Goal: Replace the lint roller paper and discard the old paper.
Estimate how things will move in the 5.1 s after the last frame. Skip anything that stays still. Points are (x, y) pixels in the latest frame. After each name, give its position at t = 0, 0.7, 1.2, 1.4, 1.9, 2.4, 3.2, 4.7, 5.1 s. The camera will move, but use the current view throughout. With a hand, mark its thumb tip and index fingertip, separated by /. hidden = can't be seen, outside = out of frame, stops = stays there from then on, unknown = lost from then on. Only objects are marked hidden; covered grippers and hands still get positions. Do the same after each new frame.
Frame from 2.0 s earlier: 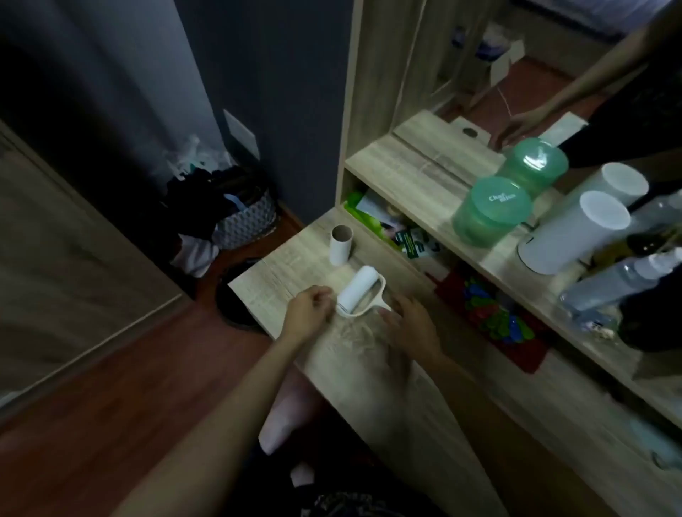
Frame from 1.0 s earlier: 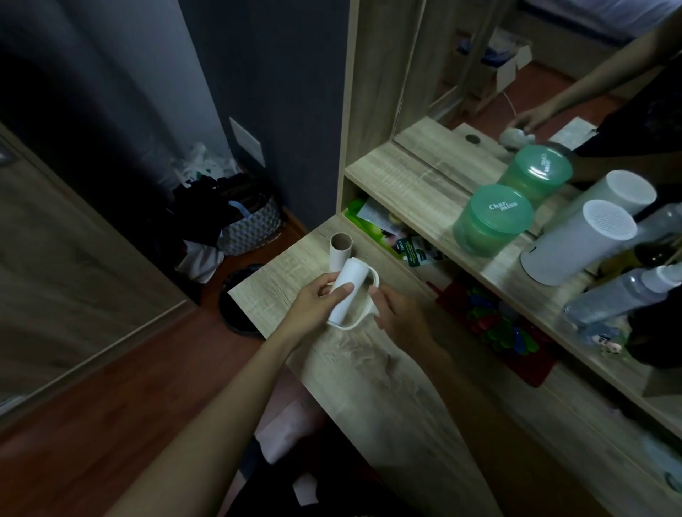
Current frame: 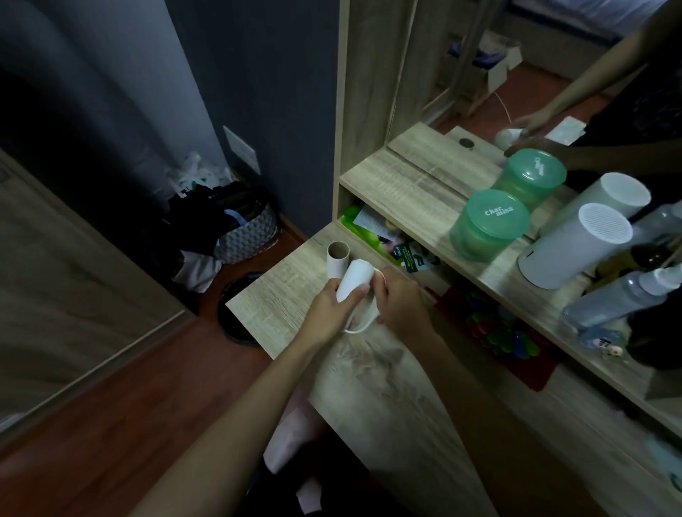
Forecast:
white lint roller handle: (376, 308) (381, 299) (384, 313) (386, 329) (386, 330) (408, 328) stops
white lint paper roll: (355, 284) (352, 273) (318, 287) (310, 295) (315, 298) (322, 293) (324, 293) (321, 300) (321, 299)
left hand: (362, 283)/(352, 286) (358, 269)/(349, 270) (317, 273)/(323, 288) (310, 282)/(314, 300) (314, 281)/(318, 295) (316, 283)/(304, 267) (303, 283)/(306, 282) (304, 290)/(312, 286) (304, 288)/(313, 286)
right hand: (379, 272)/(378, 288) (391, 273)/(386, 290) (385, 279)/(390, 294) (387, 299)/(386, 315) (386, 294)/(384, 304) (365, 295)/(360, 301) (342, 304)/(355, 293) (337, 314)/(349, 301) (336, 312)/(346, 295)

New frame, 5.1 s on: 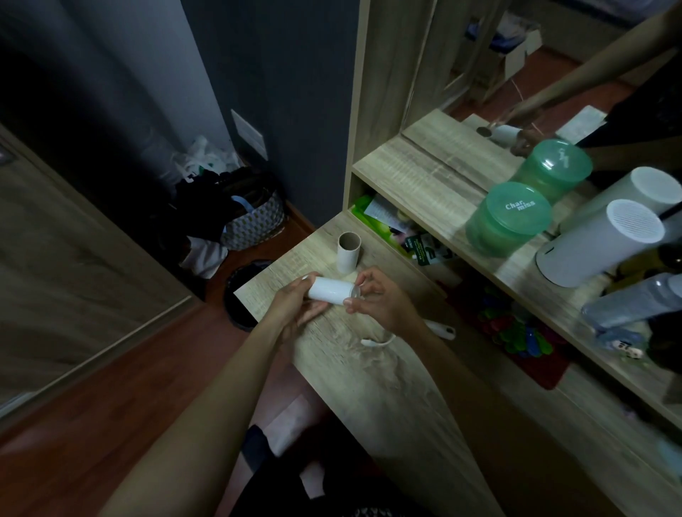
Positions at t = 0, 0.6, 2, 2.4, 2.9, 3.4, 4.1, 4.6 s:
white lint paper roll: (331, 291) (331, 297) (310, 294) (330, 290) (347, 283) (353, 293) stops
left hand: (314, 279)/(323, 277) (311, 279)/(316, 291) (294, 278)/(293, 274) (317, 277)/(313, 264) (323, 277)/(323, 269) (333, 294)/(327, 280) stops
right hand: (347, 304)/(357, 288) (342, 316)/(355, 294) (352, 300)/(358, 290) (353, 296)/(349, 291) (365, 283)/(359, 284) (372, 289)/(365, 289) stops

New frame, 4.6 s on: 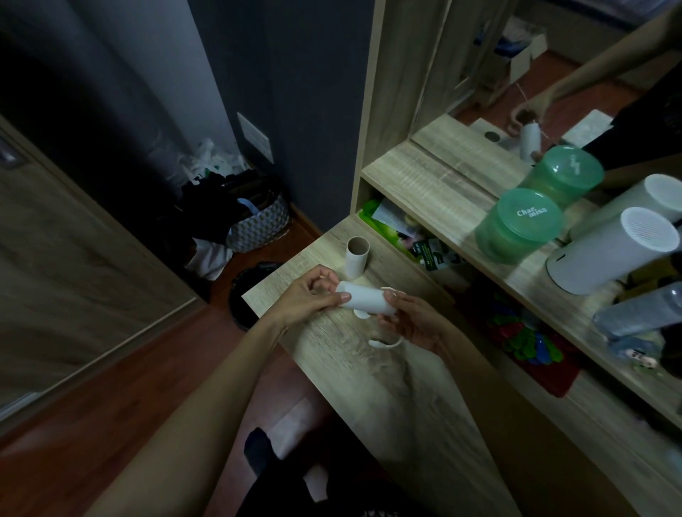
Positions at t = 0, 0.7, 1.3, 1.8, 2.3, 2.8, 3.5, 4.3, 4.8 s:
white lint paper roll: (367, 300) (366, 302) (373, 303) (384, 299) (389, 289) (387, 289) (307, 262) (227, 260) (244, 280)
round white end cap: hidden hidden hidden (350, 293) (327, 302) (332, 306) stops
left hand: (347, 298)/(338, 286) (348, 309)/(338, 293) (354, 311)/(342, 298) (360, 305)/(339, 292) (334, 296)/(334, 290) (341, 302)/(337, 293) (270, 269)/(274, 262) (217, 261)/(220, 267) unknown
right hand: (383, 294)/(375, 294) (383, 296)/(376, 293) (391, 296)/(381, 295) (398, 292)/(390, 294) (403, 284)/(400, 291) (402, 283)/(398, 288) (329, 261)/(325, 253) (246, 260)/(259, 260) (262, 257)/(277, 251)

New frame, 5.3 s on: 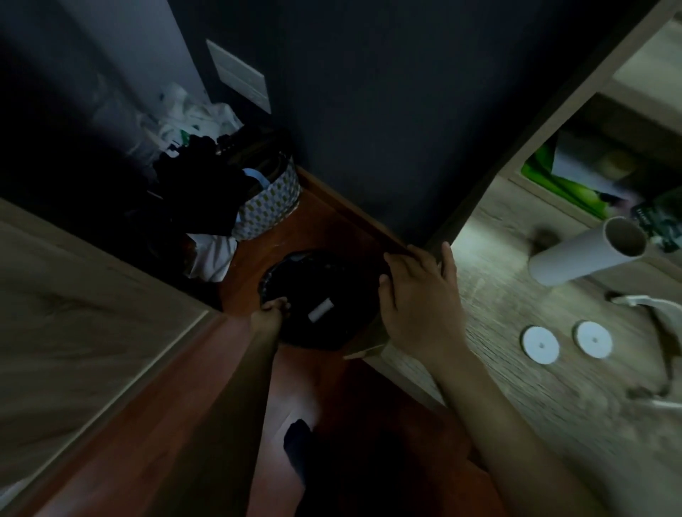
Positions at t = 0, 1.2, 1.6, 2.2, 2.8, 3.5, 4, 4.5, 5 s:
white lint roller handle: (663, 309) (663, 309) outside outside hidden hidden hidden hidden hidden
white lint paper roll: (586, 253) (586, 253) (589, 248) (544, 274) (551, 280) (578, 268) (604, 267) (622, 300) (632, 284)
round white end cap: (594, 339) (594, 339) (594, 339) (594, 339) (592, 339) outside hidden hidden hidden
left hand: (287, 299)/(289, 300) (638, 276)/(590, 191) (635, 271)/(640, 210) (567, 270)/(527, 248) (571, 276)/(540, 255) (604, 258)/(571, 246) (620, 260)/(592, 241) (667, 332)/(620, 296) outside/(653, 223)
right hand: (384, 274)/(386, 257) outside/(674, 269) (673, 310)/(655, 287) outside/(670, 328) (600, 351)/(588, 315) outside outside outside outside/(672, 297)

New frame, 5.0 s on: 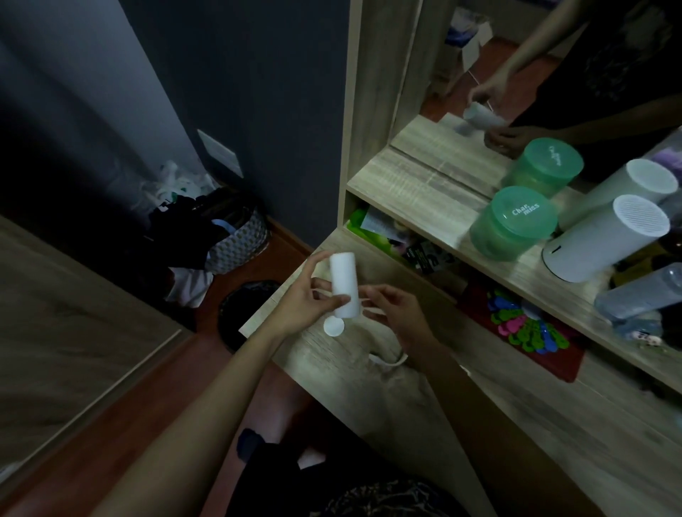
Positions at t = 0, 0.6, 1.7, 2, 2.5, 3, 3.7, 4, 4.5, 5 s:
white lint roller handle: (406, 355) (406, 355) (406, 355) (406, 355) (406, 355) (406, 355) (421, 342) (421, 347) (415, 326) (408, 310)
white lint paper roll: (344, 285) (324, 290) (317, 282) (319, 279) (336, 293) (332, 290) (334, 286) (338, 289) (344, 283) (347, 289)
round white end cap: (334, 326) (334, 326) (347, 284) hidden hidden hidden hidden hidden hidden hidden
left hand: (348, 299)/(335, 254) (304, 278)/(293, 272) (294, 275)/(293, 266) (297, 274)/(296, 265) (327, 306)/(328, 295) (332, 301)/(331, 290) (334, 295)/(332, 289) (339, 298)/(338, 293) (344, 292)/(345, 288) (347, 301)/(349, 290)
right hand: (370, 291)/(363, 291) (360, 299)/(356, 296) (344, 293)/(347, 277) (346, 288)/(349, 271) (363, 283)/(360, 275) (382, 279)/(381, 268) (379, 358)/(416, 304) (412, 314)/(409, 317) (403, 287)/(399, 285) (391, 259)/(385, 263)

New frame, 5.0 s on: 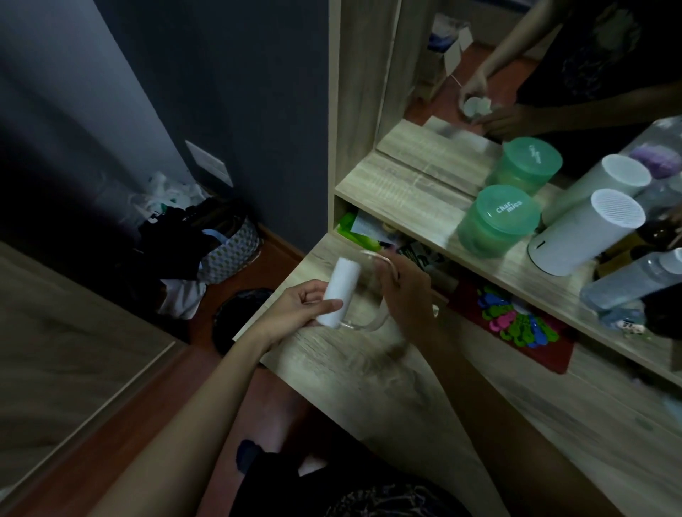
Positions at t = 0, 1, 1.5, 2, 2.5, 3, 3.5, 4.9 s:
white lint roller handle: (386, 304) (373, 303) (372, 302) (372, 298) (366, 288) (360, 282) (370, 298) (365, 287)
white lint paper roll: (339, 292) (341, 295) (341, 294) (342, 291) (342, 271) (334, 257) (345, 278) (341, 276)
left hand: (339, 304)/(340, 293) (340, 311)/(341, 282) (340, 311)/(341, 283) (341, 305)/(343, 279) (337, 276)/(337, 263) (328, 253)/(322, 251) (336, 269)/(340, 271) (341, 277)/(360, 288)
right hand: (381, 261)/(375, 265) (369, 266)/(363, 257) (370, 263)/(362, 260) (370, 261)/(363, 262) (372, 258)/(368, 251) (377, 255)/(374, 248) (380, 258)/(377, 247) (374, 242)/(374, 237)

